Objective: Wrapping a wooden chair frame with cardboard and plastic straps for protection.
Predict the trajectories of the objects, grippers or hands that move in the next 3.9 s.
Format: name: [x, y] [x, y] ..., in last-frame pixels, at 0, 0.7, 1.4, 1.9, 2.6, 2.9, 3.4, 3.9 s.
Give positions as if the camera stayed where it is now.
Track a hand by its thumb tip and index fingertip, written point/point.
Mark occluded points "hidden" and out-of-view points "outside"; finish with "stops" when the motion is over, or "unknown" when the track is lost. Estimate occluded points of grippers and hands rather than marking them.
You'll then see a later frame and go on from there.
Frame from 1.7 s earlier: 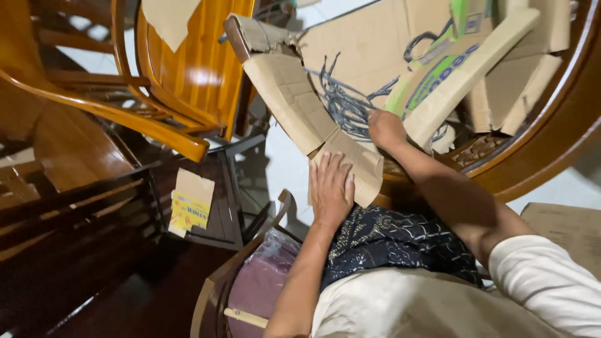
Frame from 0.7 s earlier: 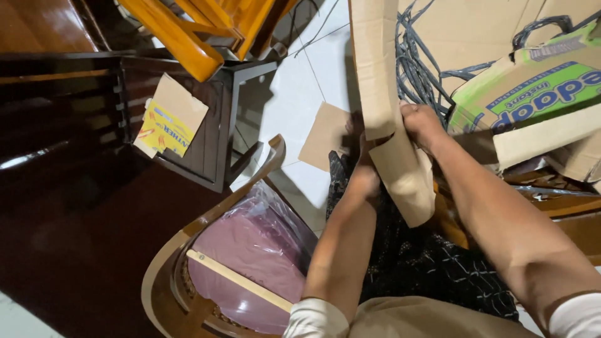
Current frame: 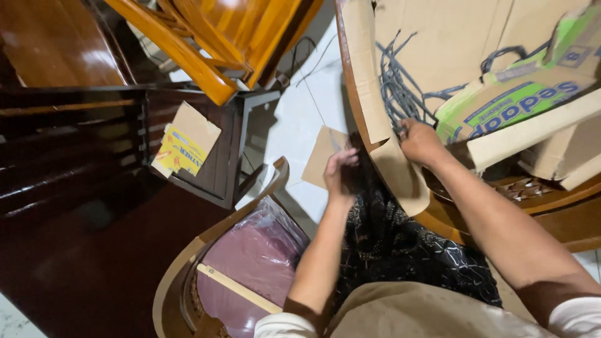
folded brown cardboard strip with a slit: [376, 117] [388, 151] [393, 168] [388, 159] [389, 160] [389, 163] [384, 155] [387, 162]
gray plastic tying strap: [395, 131] [391, 161] [402, 180] [385, 178] [382, 189] [386, 188] [383, 180] [396, 178]
left hand: [340, 154]/[347, 153] [386, 179]/[387, 178] [401, 184]/[403, 193] [378, 169]/[381, 178] [379, 175]/[380, 161] [400, 205]/[384, 187] [381, 188]/[375, 187] [381, 197]/[383, 201]
right hand: [401, 133]/[400, 127] [400, 187]/[399, 180] [417, 189]/[406, 172] [392, 192]/[390, 179] [387, 184]/[386, 183] [391, 186]/[385, 189] [390, 183]/[388, 180] [414, 172]/[417, 172]

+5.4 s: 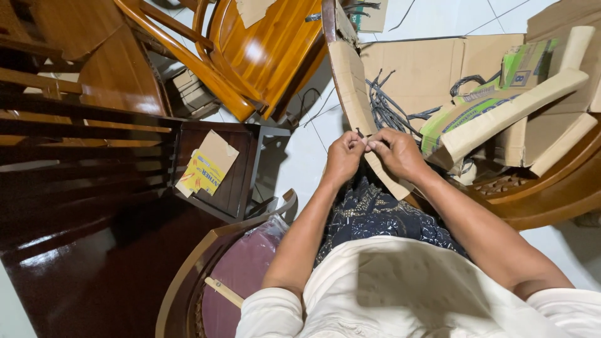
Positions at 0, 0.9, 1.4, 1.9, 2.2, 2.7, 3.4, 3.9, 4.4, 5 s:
left hand: [367, 140]/[367, 144] [366, 151]/[356, 133] [363, 151]/[357, 135] [364, 151]/[365, 145] [367, 156]/[363, 146] [360, 155]/[359, 154] [359, 159]/[359, 155] [363, 152]/[364, 145] stops
right hand: [368, 145]/[367, 143] [370, 141]/[365, 137] [369, 147]/[369, 145] [368, 145]/[365, 144] [366, 146]/[364, 144] [369, 147]/[371, 144] [380, 145]/[379, 145] [379, 145]/[378, 137] [375, 150]/[376, 146] [371, 148]/[372, 145]

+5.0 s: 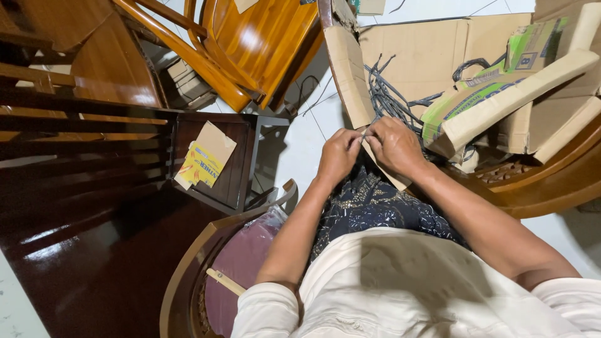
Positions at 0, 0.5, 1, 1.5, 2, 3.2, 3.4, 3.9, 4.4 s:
left hand: [361, 141]/[362, 138] [361, 139]/[359, 138] [362, 140]/[362, 136] [355, 138]/[358, 135] [358, 138]/[359, 133] [344, 133]/[348, 130] [351, 135]/[347, 129] [345, 124]/[346, 125] [342, 130]/[341, 132]
right hand: [370, 139]/[371, 135] [370, 139]/[372, 135] [370, 140]/[371, 134] [369, 131]/[363, 125] [367, 136]/[366, 130] [366, 136]/[366, 132] [366, 136]/[366, 132] [364, 138]/[364, 130] [367, 128]/[362, 124]

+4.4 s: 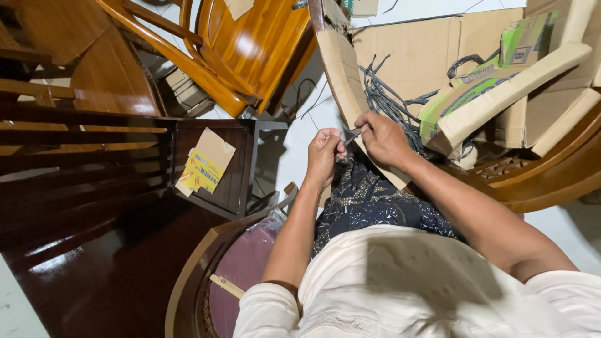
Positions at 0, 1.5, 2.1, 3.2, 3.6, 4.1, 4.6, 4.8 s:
gray plastic tying strap: [351, 137] [363, 139] [363, 140] [357, 146] [372, 135] [365, 138] [375, 134] [371, 135]
left hand: [338, 132]/[337, 133] [349, 154]/[349, 156] [348, 154]/[349, 158] [344, 137]/[345, 139] [366, 144]/[362, 140] [359, 152]/[355, 152] [364, 141]/[365, 145] [356, 133]/[360, 137]
right hand: [363, 129]/[358, 125] [387, 117]/[383, 120] [395, 122]/[390, 126] [368, 141]/[364, 147] [398, 123]/[390, 127] [376, 123]/[372, 129] [399, 121]/[392, 123] [390, 123]/[385, 127]

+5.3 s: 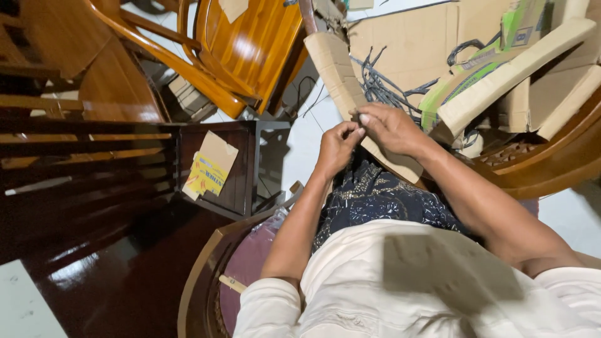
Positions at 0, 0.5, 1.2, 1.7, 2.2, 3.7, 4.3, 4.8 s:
left hand: [364, 131]/[364, 130] [358, 127]/[359, 129] [353, 123]/[350, 120] [354, 132]/[348, 114] [355, 134]/[347, 116] [357, 132]/[354, 130] [352, 141]/[348, 139] [334, 172]/[334, 172]
right hand: [364, 119]/[352, 117] [369, 126]/[371, 129] [361, 127]/[361, 123] [358, 127]/[357, 123] [358, 124]/[354, 121] [359, 127]/[359, 127] [385, 123]/[383, 114] [440, 157]/[436, 145]

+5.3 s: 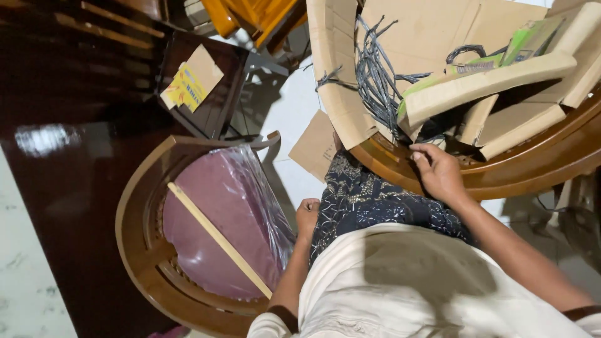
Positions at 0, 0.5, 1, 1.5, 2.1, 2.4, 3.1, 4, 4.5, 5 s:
folded brown cardboard strip with a slit: [333, 70] [333, 70] [333, 70] [335, 75] [332, 62] [332, 82] [329, 40] [326, 43] [328, 54] [329, 64]
left hand: [315, 200]/[317, 200] [326, 209]/[328, 209] [301, 148]/[301, 149] outside outside outside outside [302, 30]/[315, 46] [318, 59]/[325, 69] [323, 65]/[331, 70]
right hand: [415, 154]/[409, 145] [412, 161]/[403, 155] [405, 138]/[399, 129] [377, 47]/[377, 51] [356, 60]/[363, 57] [353, 105]/[370, 108] [339, 67]/[347, 79] [324, 101]/[325, 79] [347, 49]/[347, 61] [352, 64]/[351, 71]

